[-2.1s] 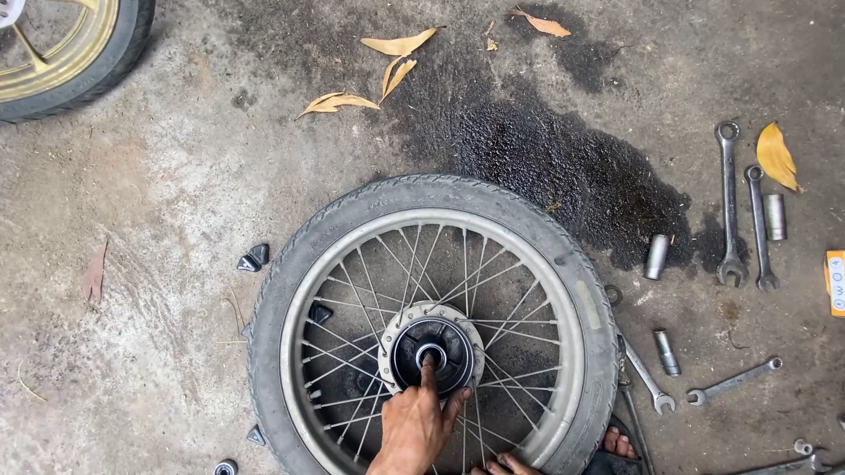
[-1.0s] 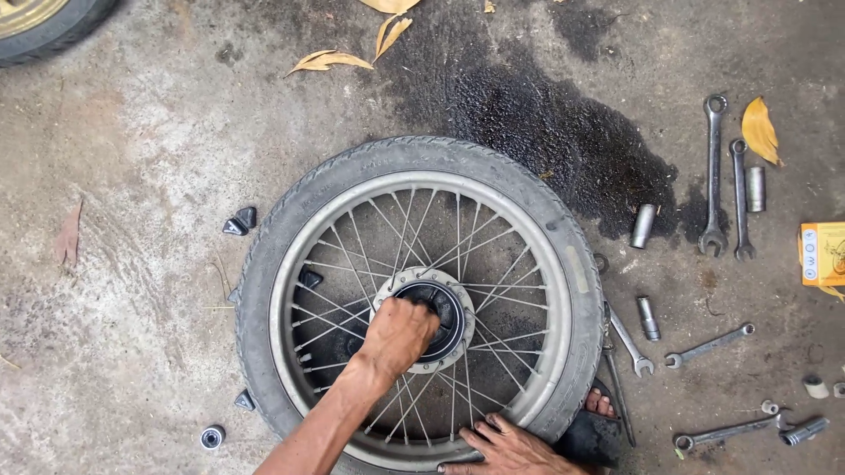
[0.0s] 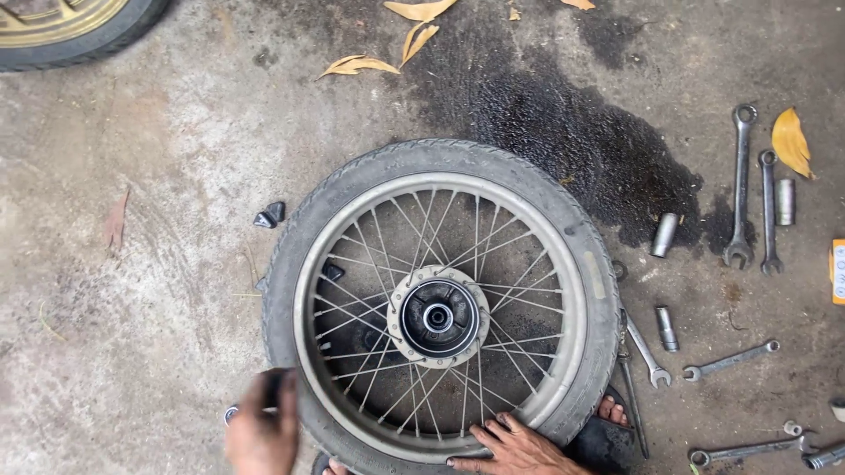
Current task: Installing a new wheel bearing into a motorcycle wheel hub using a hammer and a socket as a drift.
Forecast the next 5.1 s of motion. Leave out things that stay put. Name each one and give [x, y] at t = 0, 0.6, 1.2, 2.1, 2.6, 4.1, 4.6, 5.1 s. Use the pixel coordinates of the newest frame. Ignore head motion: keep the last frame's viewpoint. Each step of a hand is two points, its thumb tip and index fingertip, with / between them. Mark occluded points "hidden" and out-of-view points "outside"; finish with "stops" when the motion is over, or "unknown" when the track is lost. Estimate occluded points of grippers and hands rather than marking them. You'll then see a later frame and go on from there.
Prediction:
claw hammer with metal handle: hidden outside outside outside outside [415, 362] [423, 357] [427, 359]
short wide steel socket: [231, 414] [234, 416] [451, 312] [441, 319] [436, 321] [451, 310] stops
left hand: [291, 383]/[288, 379] [256, 421]/[234, 404] [455, 336]/[442, 301] outside outside [426, 392]/[408, 350] [429, 391]/[411, 350] [431, 388]/[417, 349]
right hand: [486, 464]/[454, 458] [521, 450]/[485, 432] [509, 429]/[502, 378] [457, 337]/[450, 306] [455, 334]/[448, 305] [458, 335]/[459, 300] stops

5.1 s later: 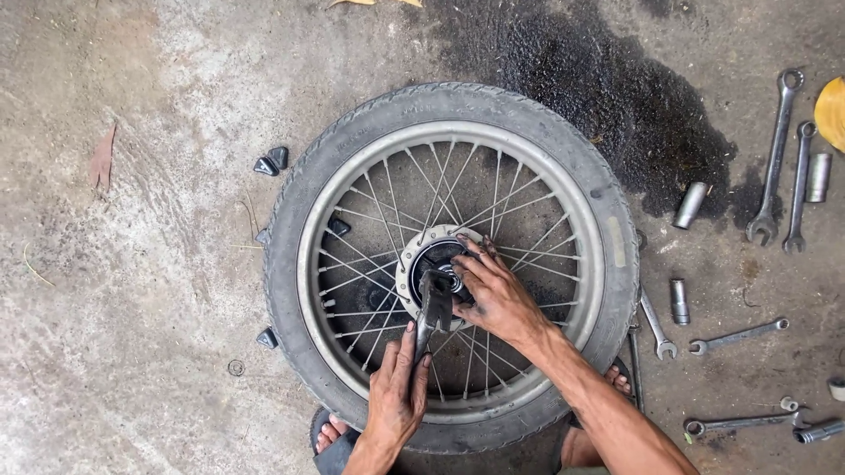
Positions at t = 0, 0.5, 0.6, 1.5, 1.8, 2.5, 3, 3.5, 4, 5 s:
claw hammer with metal handle: [424, 332] [419, 323] [413, 321] [430, 327] [437, 328] [425, 369] [432, 328] [422, 342] [387, 348] [424, 338]
short wide steel socket: [449, 278] [448, 283] [446, 281] [451, 282] [447, 280] [448, 282] [452, 281] [453, 279] [510, 265] [451, 284]
left hand: [425, 359]/[412, 320] [421, 353]/[407, 314] [419, 354]/[401, 314] [431, 360]/[418, 321] [434, 358]/[422, 319] [426, 395]/[414, 361] [432, 355]/[419, 317] [424, 371]/[409, 331] [401, 378]/[379, 342] [426, 370]/[413, 329]
right hand: [454, 311]/[458, 270] [453, 306]/[455, 270] [454, 306]/[455, 270] [454, 299]/[455, 277] [456, 299]/[453, 275] [464, 305]/[463, 271] [460, 305]/[462, 270] [459, 298]/[454, 269] [500, 281]/[523, 252] [454, 308]/[461, 275]

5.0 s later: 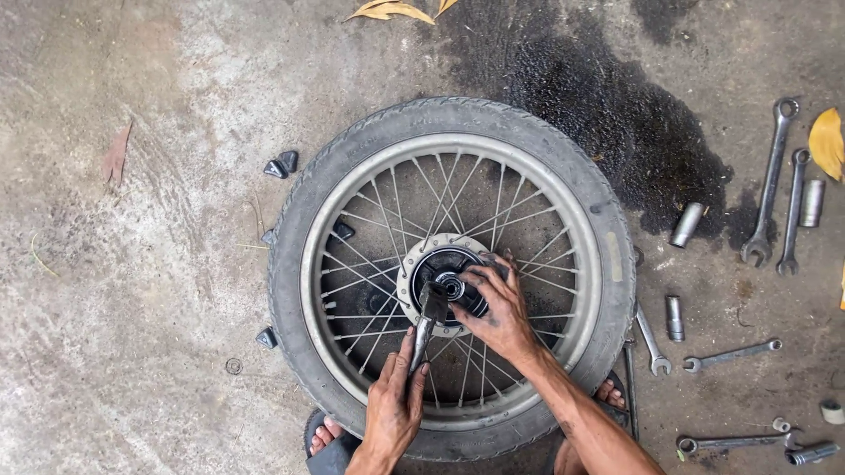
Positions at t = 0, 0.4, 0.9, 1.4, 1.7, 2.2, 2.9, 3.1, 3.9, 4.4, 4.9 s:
claw hammer with metal handle: [421, 339] [421, 339] [423, 332] [415, 334] [429, 349] [422, 344] [418, 352] [406, 350] [420, 347] [432, 386] [407, 338]
left hand: [422, 371]/[410, 329] [423, 370]/[411, 330] [422, 368]/[412, 329] [416, 370]/[405, 329] [424, 380]/[414, 343] [422, 372]/[413, 333] [419, 380]/[405, 342] [414, 379]/[398, 340] [420, 377]/[406, 339] [428, 392]/[416, 359] [414, 368]/[398, 330]
right hand: [452, 310]/[460, 278] [454, 310]/[460, 277] [453, 312]/[459, 280] [453, 310]/[458, 279] [453, 308]/[457, 279] [458, 303]/[446, 280] [455, 306]/[445, 274] [450, 308]/[448, 278] [454, 309]/[449, 275] [510, 275]/[529, 238] [456, 308]/[465, 266]

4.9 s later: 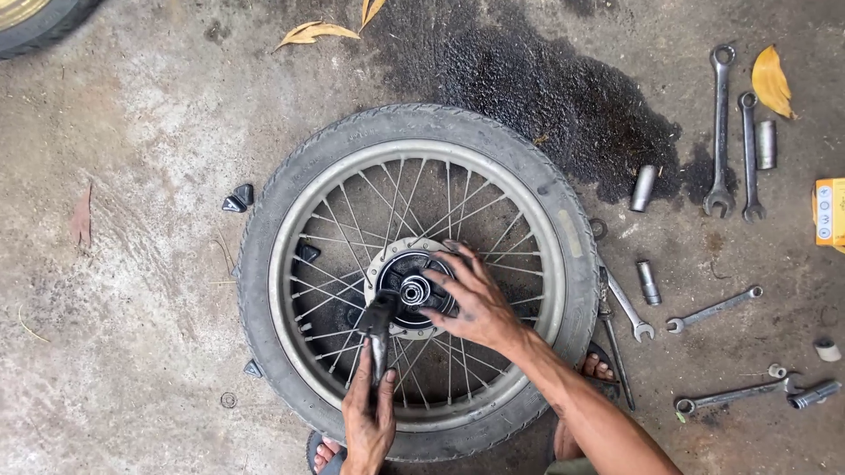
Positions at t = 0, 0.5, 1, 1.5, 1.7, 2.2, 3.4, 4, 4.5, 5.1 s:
claw hammer with metal handle: [379, 350] [374, 354] [396, 346] [403, 339] [407, 335] [340, 367] [360, 361] [383, 348] [398, 355] [378, 351]
left hand: [390, 378]/[369, 343] [386, 383]/[364, 350] [404, 376]/[386, 341] [409, 376]/[393, 340] [410, 370]/[400, 340] [358, 397]/[331, 363] [370, 393]/[350, 356] [393, 380]/[373, 346] [401, 385]/[382, 352] [388, 380]/[365, 345]
right hand: [424, 313]/[426, 271] [414, 312]/[418, 279] [423, 312]/[423, 272] [471, 286]/[480, 255] [472, 285]/[479, 255] [414, 316]/[407, 282] [416, 320]/[410, 289] [423, 312]/[423, 277] [462, 298]/[480, 254] [428, 317]/[420, 290]

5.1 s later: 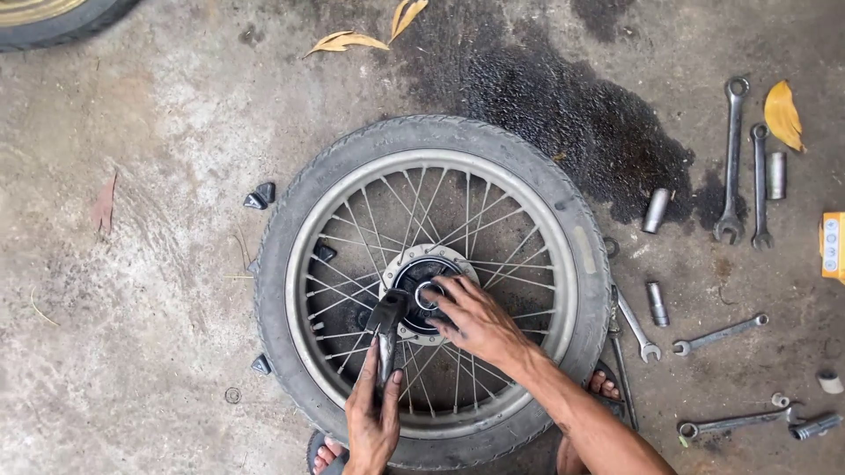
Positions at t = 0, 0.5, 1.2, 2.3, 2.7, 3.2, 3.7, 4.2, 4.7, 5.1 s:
claw hammer with metal handle: [385, 350] [390, 370] [413, 346] [401, 348] [403, 348] [412, 345] [409, 342] [404, 341] [397, 338] [399, 350]
short wide steel socket: [429, 296] [524, 292] [504, 304] [443, 382] [462, 359] [502, 327] [489, 353] [458, 381] [433, 407] [414, 417]
left hand: [395, 380]/[373, 343] [390, 391]/[385, 354] [419, 360]/[403, 331] [409, 365]/[396, 335] [408, 363]/[396, 330] [416, 363]/[406, 331] [411, 360]/[399, 329] [409, 362]/[399, 326] [409, 358]/[399, 324] [405, 366]/[393, 332]
right hand: [435, 318]/[429, 291] [512, 299]/[525, 268] [494, 313]/[509, 284] [435, 400]/[445, 364] [451, 370]/[467, 343] [492, 338]/[511, 311] [480, 371]/[493, 338] [454, 400]/[460, 366] [433, 426]/[430, 394] [418, 435]/[412, 405]

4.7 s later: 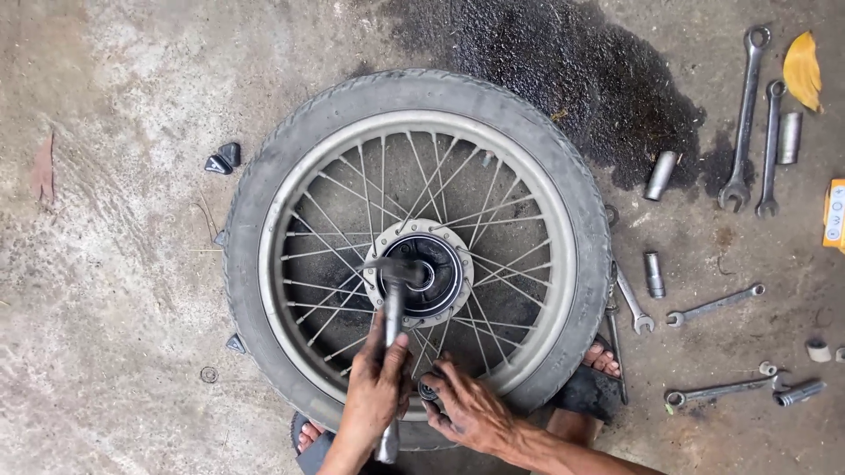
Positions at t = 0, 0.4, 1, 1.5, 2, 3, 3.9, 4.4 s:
claw hammer with metal handle: [393, 323] [396, 336] [394, 328] [408, 330] [276, 361] [297, 371] [404, 328] [415, 326]
short wide steel socket: [429, 388] [410, 401] [484, 333] [502, 312] [450, 281] [415, 281] [428, 274] [434, 273]
left hand: [407, 348]/[395, 307] [402, 356]/[389, 315] [408, 348]/[389, 310] [420, 349]/[403, 310] [290, 387]/[273, 346] [306, 394]/[294, 358] [407, 359]/[389, 317] [420, 356]/[401, 316]
right hand: [429, 406]/[427, 375] [414, 418]/[408, 389] [473, 351]/[489, 322] [494, 331]/[508, 308] [454, 303]/[453, 280] [423, 304]/[418, 279] [434, 302]/[437, 264] [442, 299]/[443, 265]

